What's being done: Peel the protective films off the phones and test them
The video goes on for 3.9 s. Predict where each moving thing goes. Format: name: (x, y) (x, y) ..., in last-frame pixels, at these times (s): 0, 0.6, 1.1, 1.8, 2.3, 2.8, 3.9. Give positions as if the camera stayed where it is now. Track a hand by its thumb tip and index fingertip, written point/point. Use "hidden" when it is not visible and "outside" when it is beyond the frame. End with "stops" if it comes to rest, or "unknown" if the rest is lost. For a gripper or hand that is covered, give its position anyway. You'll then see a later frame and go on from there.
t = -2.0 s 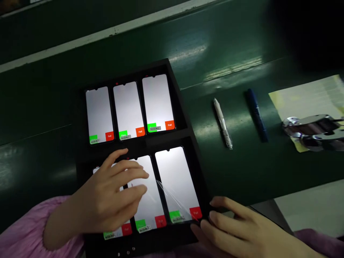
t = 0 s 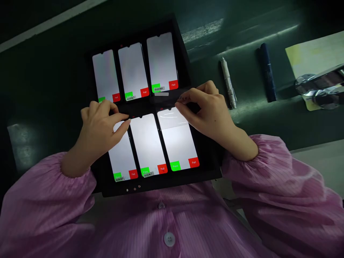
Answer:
clear protective film with label: (169, 108) (184, 141) (189, 146) stops
clear protective film with label: (149, 145) (149, 145) (149, 145) (131, 167) (145, 147) (145, 119) (145, 118)
left hand: (128, 122)/(128, 118) (131, 117)/(135, 117) (132, 119)/(134, 115) (102, 166)/(115, 170) (105, 137)/(112, 132) (105, 127)/(108, 123) (125, 170)/(139, 163)
right hand: (179, 103)/(178, 105) (184, 154)/(181, 151) (159, 125)/(153, 126) (155, 190)/(152, 191) (156, 165)/(160, 171) (144, 107)/(141, 107) (147, 109)/(143, 110)

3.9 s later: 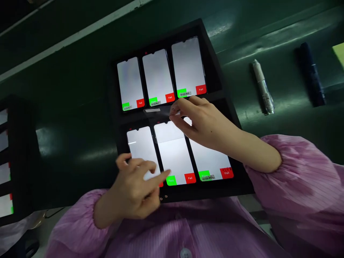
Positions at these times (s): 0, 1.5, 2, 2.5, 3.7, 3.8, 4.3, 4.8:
clear protective film with label: (166, 123) (168, 149) (173, 160) stops
clear protective film with label: (143, 149) (143, 149) (131, 167) (146, 153) (138, 122) (137, 125) (142, 166) (142, 166)
left hand: (152, 180)/(167, 172) (110, 229)/(131, 235) (103, 160)/(110, 162) (123, 133)/(128, 128) (128, 175)/(140, 164) (129, 186)/(141, 175) (131, 203)/(137, 189) (115, 168)/(111, 149)
right hand: (175, 115)/(170, 116) (180, 152)/(178, 153) unknown

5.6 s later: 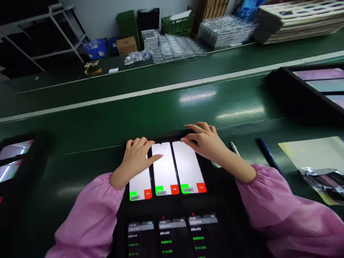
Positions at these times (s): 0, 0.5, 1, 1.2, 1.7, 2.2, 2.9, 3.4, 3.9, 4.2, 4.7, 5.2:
black phone tray: (173, 204) (170, 192) stops
clear protective film with label: (189, 166) (189, 177) (180, 179) (180, 173) (181, 167) (181, 144) hidden hidden (190, 161) stops
clear protective film with label: (165, 168) (165, 168) (165, 168) (165, 168) (165, 168) (165, 168) (165, 168) (165, 168) (152, 175) (165, 161) (168, 130) (164, 129)
left hand: (159, 154)/(154, 144) (171, 173)/(170, 161) (156, 168)/(165, 176) (159, 163)/(163, 168) (161, 159)/(167, 160) (158, 145)/(162, 141) (155, 144)/(153, 147) (150, 208)/(163, 212) (128, 171)/(135, 174) (132, 146)/(135, 143) stops
right hand: (181, 139)/(182, 141) (198, 181)/(195, 190) (208, 189)/(199, 193) (211, 184)/(199, 187) (213, 182)/(201, 186) (191, 134)/(190, 136) unknown

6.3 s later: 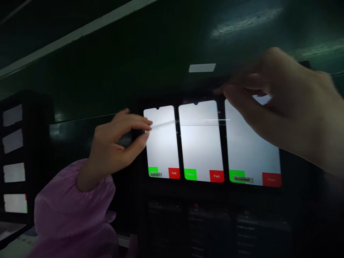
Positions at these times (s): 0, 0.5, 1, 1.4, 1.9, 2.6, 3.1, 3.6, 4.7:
clear protective film with label: (202, 97) (197, 146) stops
clear protective film with label: (162, 142) (155, 182) (146, 150) (162, 145) (158, 57) (151, 80) (151, 123) (158, 128) (157, 140)
left hand: (145, 133)/(149, 134) (124, 216)/(133, 218) (113, 130)/(118, 135) (135, 107)/(146, 106) (116, 104)/(138, 106) (125, 103)/(143, 107) (132, 105)/(144, 110) (132, 107)/(143, 109) (135, 198)/(149, 184)

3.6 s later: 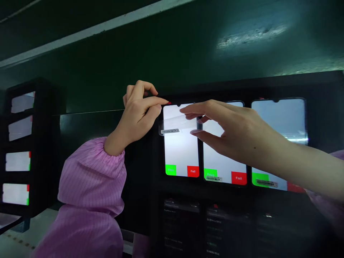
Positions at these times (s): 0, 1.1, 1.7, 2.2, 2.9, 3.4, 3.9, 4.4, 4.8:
clear protective film with label: (180, 125) (183, 143) stops
left hand: (157, 102)/(165, 105) (151, 196)/(170, 182) (156, 147)/(159, 126) (151, 180)/(158, 160) (152, 244)/(157, 231) (156, 242)/(166, 228) (146, 215)/(146, 203) (160, 162)/(160, 141) (152, 162)/(151, 140)
right hand: (197, 127)/(178, 114) (239, 209)/(221, 181) (229, 152)/(223, 131) outside/(296, 161) outside outside (308, 204)/(270, 175) (317, 130)/(271, 117) (298, 173)/(289, 137)

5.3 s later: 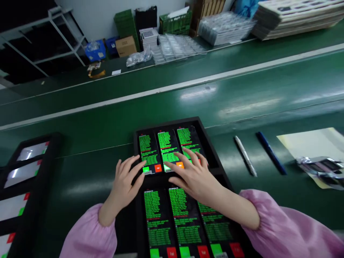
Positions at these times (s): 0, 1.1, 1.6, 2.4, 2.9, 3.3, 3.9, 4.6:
left hand: (141, 170)/(147, 160) outside/(150, 254) (151, 193)/(154, 178) (145, 223)/(150, 209) (140, 255)/(141, 236) (147, 249)/(139, 226) (153, 252)/(150, 230) outside/(154, 241)
right hand: (169, 173)/(165, 160) outside outside (190, 228)/(187, 206) outside/(230, 244) (233, 243)/(226, 228) (232, 245)/(227, 237) (232, 243)/(227, 234)

